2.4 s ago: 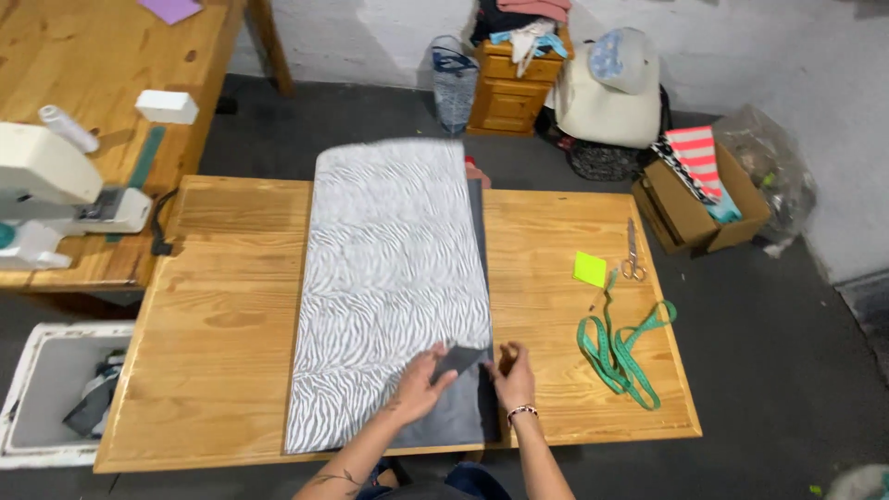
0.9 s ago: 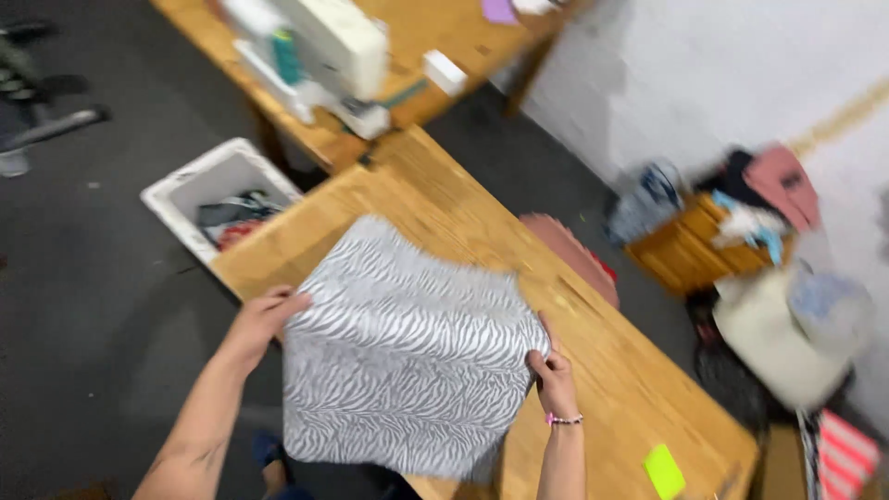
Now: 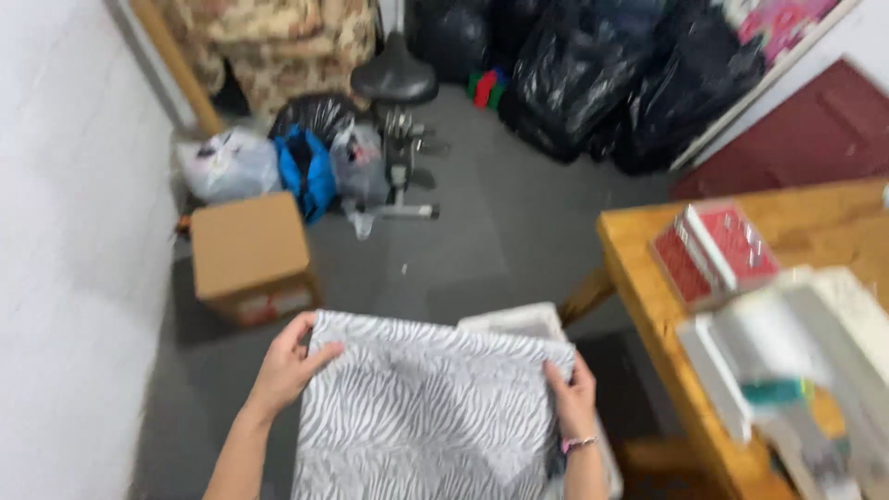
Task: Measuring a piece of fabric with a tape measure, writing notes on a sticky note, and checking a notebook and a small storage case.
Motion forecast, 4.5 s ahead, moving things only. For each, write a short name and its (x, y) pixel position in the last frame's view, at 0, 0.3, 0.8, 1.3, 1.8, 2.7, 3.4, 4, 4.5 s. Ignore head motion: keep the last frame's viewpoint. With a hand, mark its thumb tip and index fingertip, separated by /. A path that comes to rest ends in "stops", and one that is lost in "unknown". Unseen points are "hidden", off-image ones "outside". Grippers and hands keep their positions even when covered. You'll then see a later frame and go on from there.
zebra-print fabric: (431, 410) (445, 230) (494, 78) (586, 23) outside outside hidden hidden hidden
left hand: (339, 344)/(327, 337) (387, 181)/(364, 150) (461, 21)/outside outside outside (605, 34)/(604, 35) (597, 112)/(587, 117) (550, 265)/(546, 264) (499, 484)/(509, 475)
right hand: (546, 364)/(552, 349) (536, 200)/(537, 197) (548, 113)/(552, 113) (631, 40)/(639, 56) outside (620, 60)/(620, 69) (546, 146)/(548, 152) (475, 283)/(474, 273) unknown

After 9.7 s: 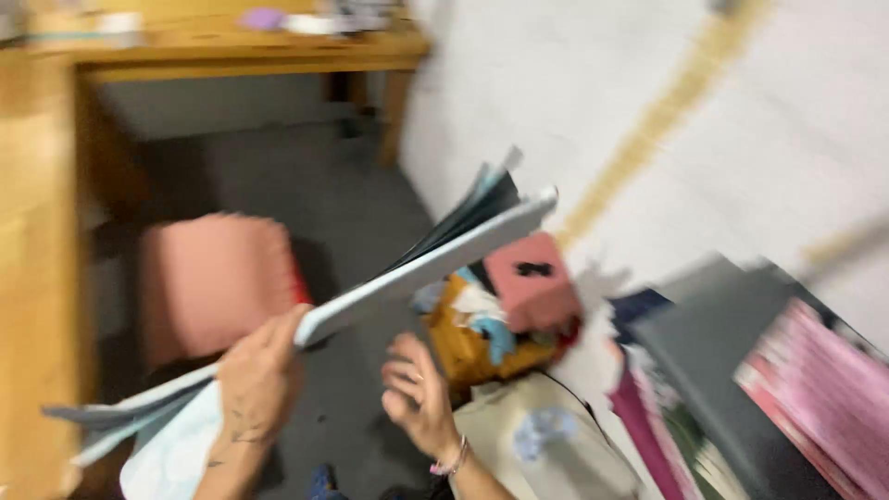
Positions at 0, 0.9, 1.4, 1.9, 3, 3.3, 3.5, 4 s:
light blue leaf-print fabric with grey backing: (320, 322) outside outside outside outside outside outside outside
left hand: (296, 348)/(312, 309) outside unknown
right hand: (392, 394)/(398, 348) outside outside outside outside outside outside outside

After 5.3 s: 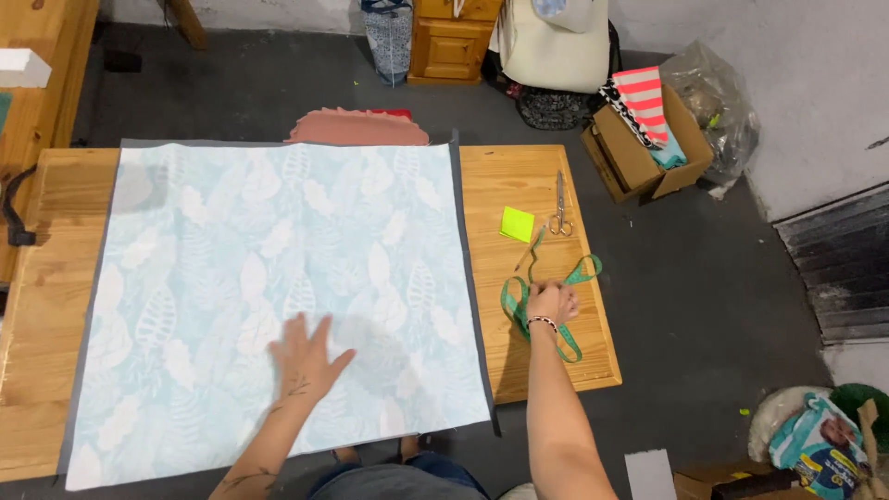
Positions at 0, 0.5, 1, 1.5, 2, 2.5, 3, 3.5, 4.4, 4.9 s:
green tape measure: (551, 303) (526, 324) (321, 335) (300, 343) (299, 330) (333, 329) (319, 329) (317, 328) (311, 327) (318, 325)
left hand: (355, 351)/(326, 318) (409, 356)/(407, 348) (142, 372)/(148, 374) (59, 370)/(69, 365) (60, 368)/(53, 362) (101, 359)/(84, 355) (110, 353)/(91, 353) (105, 353)/(84, 353) (206, 364)/(175, 340) (168, 382)/(126, 357)
right hand: (535, 282)/(542, 285) (432, 342)/(431, 339) (467, 314)/(461, 317) (473, 310)/(471, 303) (474, 306)/(478, 303) (499, 304)/(498, 302) (502, 307)/(500, 307) (496, 304)/(494, 307) (496, 307)/(498, 303) (490, 306)/(494, 303)

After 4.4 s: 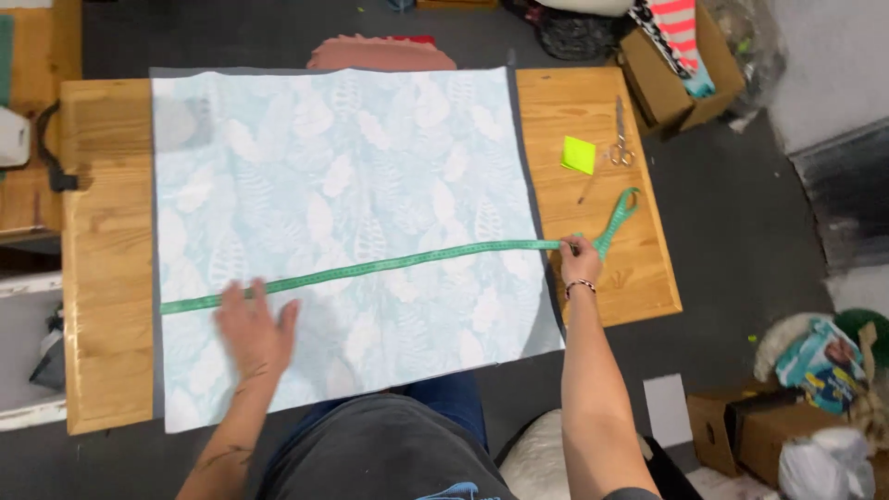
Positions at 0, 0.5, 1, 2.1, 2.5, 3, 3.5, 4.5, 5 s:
green tape measure: (389, 264) (404, 260) (400, 269) (500, 278) (507, 253) (516, 252) (510, 258) (503, 230) (497, 226)
left hand: (299, 302)/(267, 279) (262, 322)/(218, 298) (265, 329)/(204, 307) (448, 173)/(454, 175) (482, 88)/(486, 96) (506, 84)/(495, 82) (501, 91)/(490, 83) (507, 139)/(497, 94) (502, 135)/(492, 94)
right hand: (562, 241)/(563, 237) (558, 240)/(561, 236) (563, 242)/(566, 238) (566, 331)/(562, 326) (595, 370)/(576, 378) (588, 377)/(575, 381) (591, 408)/(583, 405) (563, 355)/(553, 374) (560, 358)/(548, 375)

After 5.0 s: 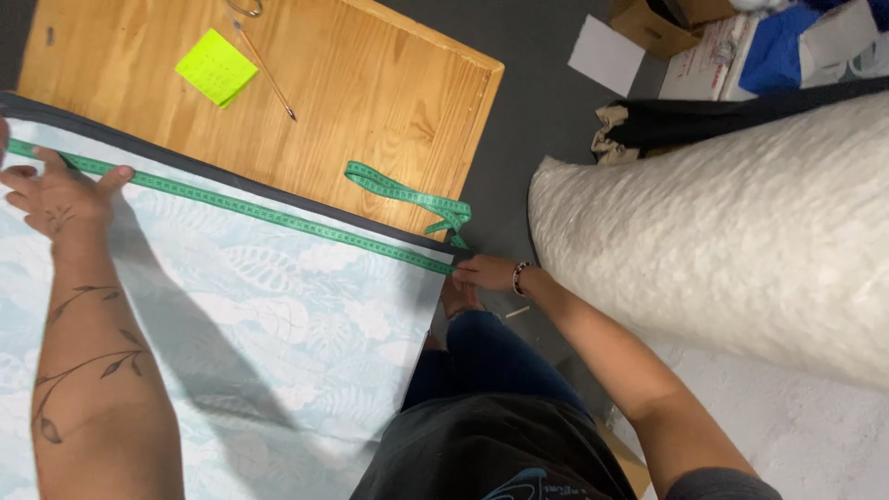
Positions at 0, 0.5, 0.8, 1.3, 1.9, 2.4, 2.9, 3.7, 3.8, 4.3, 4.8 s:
green tape measure: (278, 218) (378, 231) (337, 219) (266, 292) (225, 317) stops
orange pen: (264, 69) (264, 69) (264, 69) (264, 69) (274, 87) (265, 38) stops
left hand: (128, 165)/(35, 153) (325, 245)/(291, 215) (403, 326)/(327, 281) (237, 332)/(200, 317) (196, 86)/(193, 74) (188, 91)/(182, 71) (198, 98)/(181, 73) (194, 98)/(177, 72) stops
right hand: (452, 273)/(461, 294) (413, 243)/(419, 189) (379, 231)/(379, 223) (284, 208)/(290, 187) (249, 72)/(246, 62) (223, 75)/(218, 65) (224, 82)/(219, 72) (225, 71)/(224, 64) (222, 74)/(221, 67) stops

